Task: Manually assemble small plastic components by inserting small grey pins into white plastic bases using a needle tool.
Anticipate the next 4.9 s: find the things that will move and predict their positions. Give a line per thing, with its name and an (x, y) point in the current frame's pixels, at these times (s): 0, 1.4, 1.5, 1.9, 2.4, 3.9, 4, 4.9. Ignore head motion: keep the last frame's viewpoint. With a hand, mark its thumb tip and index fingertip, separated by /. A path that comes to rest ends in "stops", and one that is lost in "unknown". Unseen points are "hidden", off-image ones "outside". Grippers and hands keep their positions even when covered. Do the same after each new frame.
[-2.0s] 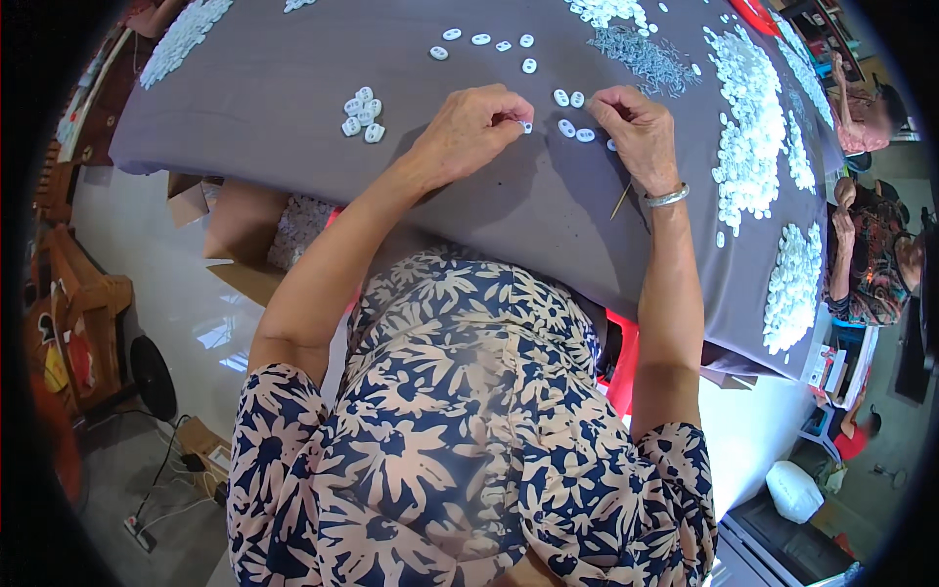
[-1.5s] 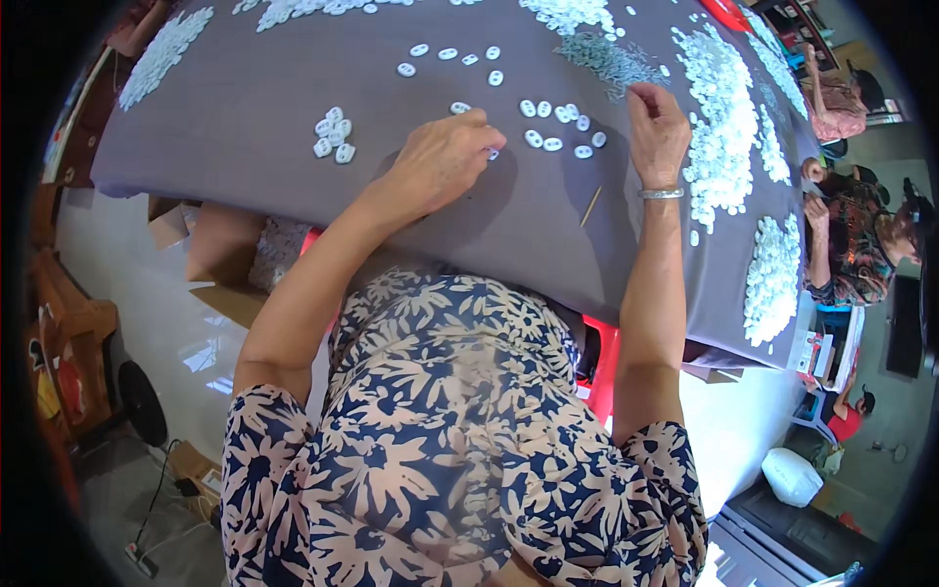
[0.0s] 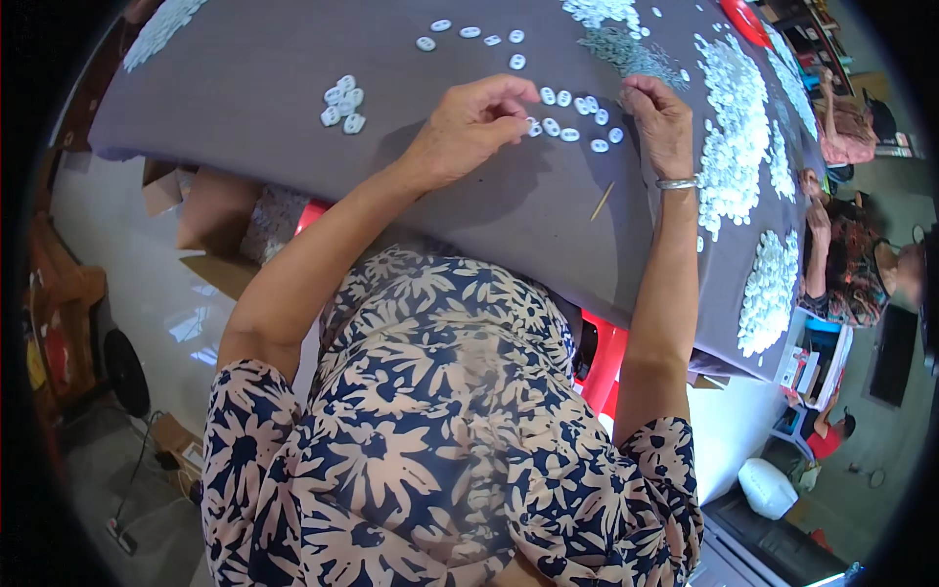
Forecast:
small white plastic insert: hidden (532, 117) (531, 117) (519, 112) (505, 79) (508, 84) (508, 84) (535, 115)
white oval plastic base: (552, 126) (552, 126) (552, 126) (552, 126) (552, 126) (552, 126) (552, 126) (549, 98)
small grey metal pin: (622, 85) (536, 109) (535, 110) (521, 109) hidden hidden hidden hidden
left hand: (528, 128)/(538, 111) (527, 120)/(523, 90) (527, 119)/(523, 89) (516, 112)/(507, 79) (500, 82)/(499, 55) (499, 83)/(499, 60) (499, 83)/(499, 61) (526, 112)/(527, 86)
right hand: (628, 91)/(622, 82) (540, 102)/(536, 105) (541, 101)/(534, 106) (522, 99)/(520, 104) (568, 79)/(553, 76) (554, 116)/(552, 96) (561, 114)/(555, 95) (559, 97)/(551, 87)

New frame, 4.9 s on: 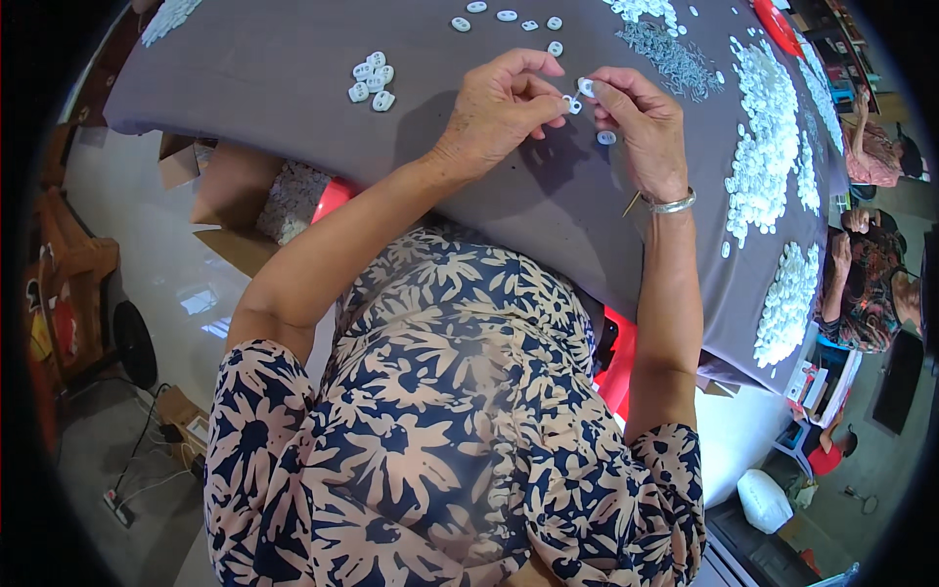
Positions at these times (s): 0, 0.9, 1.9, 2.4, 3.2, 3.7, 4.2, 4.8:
white oval plastic base: (587, 88) (580, 88) (571, 93) (584, 97) (578, 116) (568, 120) (561, 112) hidden
left hand: (563, 101)/(565, 74) (566, 107)/(563, 83) (558, 101)/(559, 69) (571, 93)/(578, 70) (570, 105)/(577, 84) (560, 112)/(582, 93) (546, 96)/(563, 72) (367, 62)/(374, 54)
right hand: (598, 88)/(590, 78) (594, 85)/(588, 76) (568, 109)/(569, 87) (570, 112)/(580, 88) (551, 124)/(575, 108) (549, 130)/(574, 126) (549, 120)/(571, 114) (660, 76)/(663, 80)

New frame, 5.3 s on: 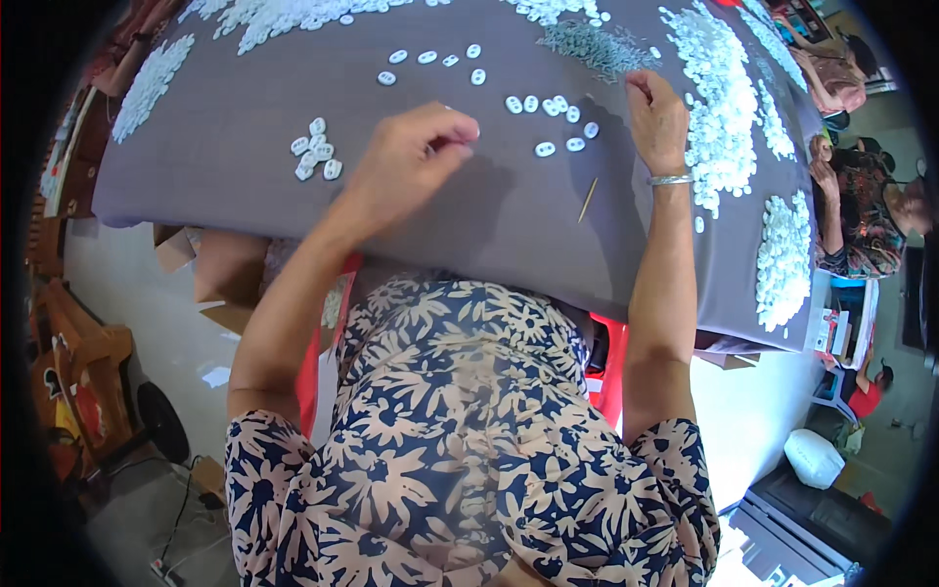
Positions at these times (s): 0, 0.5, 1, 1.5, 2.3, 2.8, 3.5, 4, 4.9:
small white plastic insert: (450, 60) (450, 60) (450, 60) (450, 60) (450, 60) (461, 68) (465, 134) (462, 134) (482, 152)
left hand: (461, 146)/(466, 134) (479, 139)/(482, 138) (484, 144)/(485, 145) (480, 140)/(485, 141) (394, 98)/(387, 83) (417, 106)/(415, 93) (471, 140)/(457, 101) (458, 141)/(452, 104) (474, 155)/(472, 123)
right hand: (632, 83)/(630, 76) (614, 90)/(615, 83) (598, 87)/(601, 84) (599, 84)/(595, 84) (518, 68)/(514, 61) (466, 66)/(472, 57) (480, 131)/(477, 128) (478, 137)/(474, 136) (577, 94)/(576, 89)

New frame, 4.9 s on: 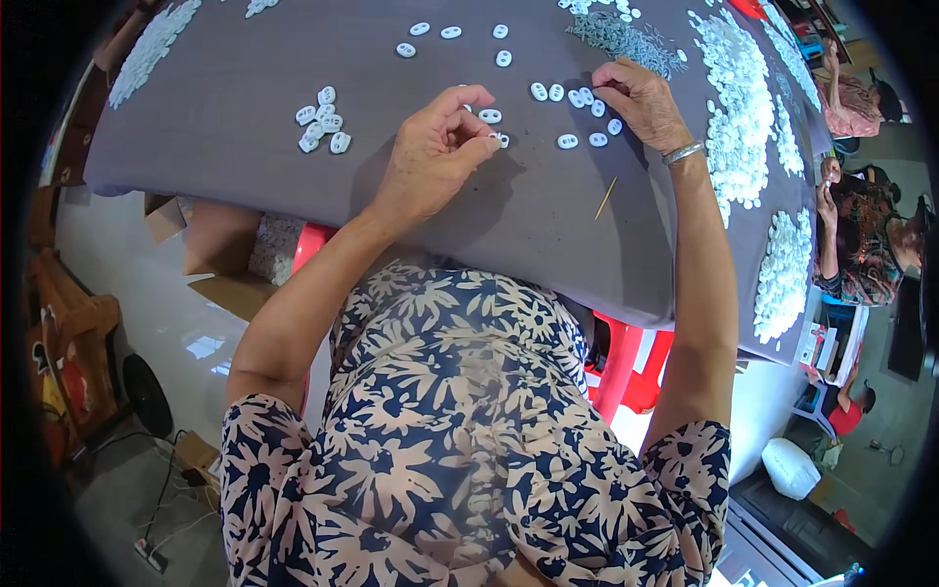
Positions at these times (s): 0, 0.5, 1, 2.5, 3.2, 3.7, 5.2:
white oval plastic base: (615, 126) (615, 126) (615, 126) (615, 126) (615, 126) (618, 132) (502, 113)
small grey metal pin: (594, 88) (530, 93) (503, 123) (493, 131) hidden hidden hidden
right hand: (599, 89)/(599, 84) (545, 84)/(534, 78) (508, 110)/(500, 112) (497, 119)/(494, 120) (639, 121)/(634, 113) (620, 130)/(627, 122) (519, 107)/(511, 96)

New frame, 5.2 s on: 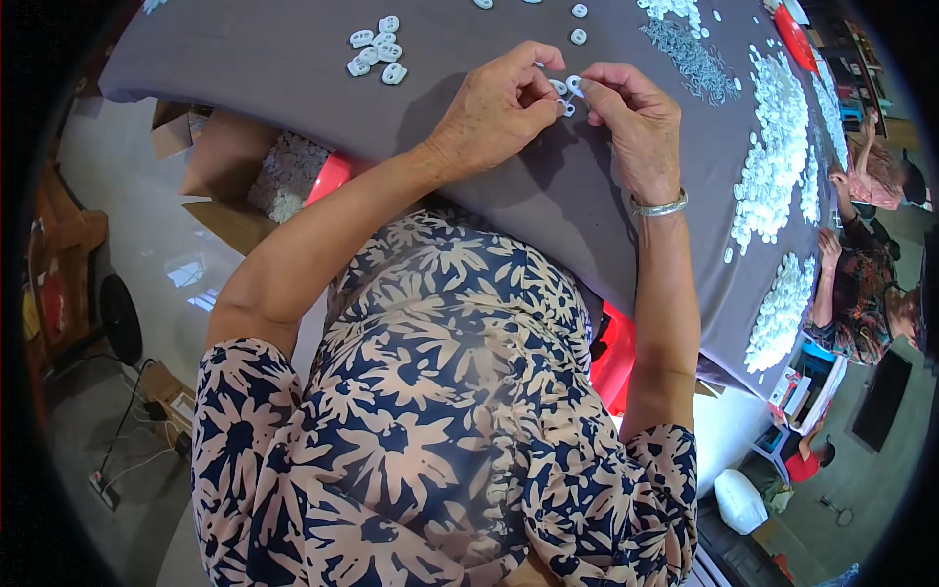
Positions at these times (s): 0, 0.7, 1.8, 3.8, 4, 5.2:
white oval plastic base: (647, 138) (647, 138) (647, 138) (647, 138) (647, 138) (609, 112)
left hand: (557, 108)/(564, 74) (556, 106)/(557, 75) (564, 101)/(576, 87) (415, 18)/(422, 14) (398, 16)/(400, 15) (551, 77)/(536, 92)
right hand: (588, 86)/(581, 74) (583, 86)/(578, 73) (566, 123)/(570, 95) (714, 86)/(704, 96) (716, 92)/(711, 94) (625, 107)/(627, 100)

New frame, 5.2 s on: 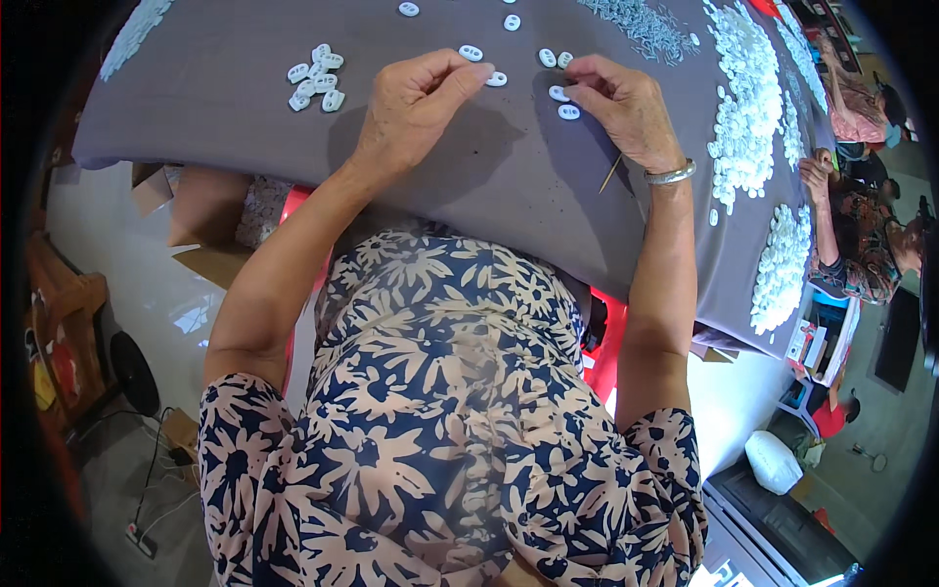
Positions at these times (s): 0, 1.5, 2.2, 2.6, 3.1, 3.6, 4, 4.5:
white oval plastic base: (569, 112) (569, 112) (569, 112) (569, 112) (507, 68) (498, 79) stops
left hand: (484, 73)/(475, 90) (387, 40)/(381, 19) (420, 50)/(429, 38) (455, 69)/(451, 55) (458, 85)/(457, 66) (460, 123)/(457, 100) (458, 139)/(459, 110) (459, 143)/(458, 115)
right hand: (574, 86)/(575, 78) outside (608, 67)/(612, 38) (581, 111)/(599, 50) (496, 54)/(494, 19) outside outside outside

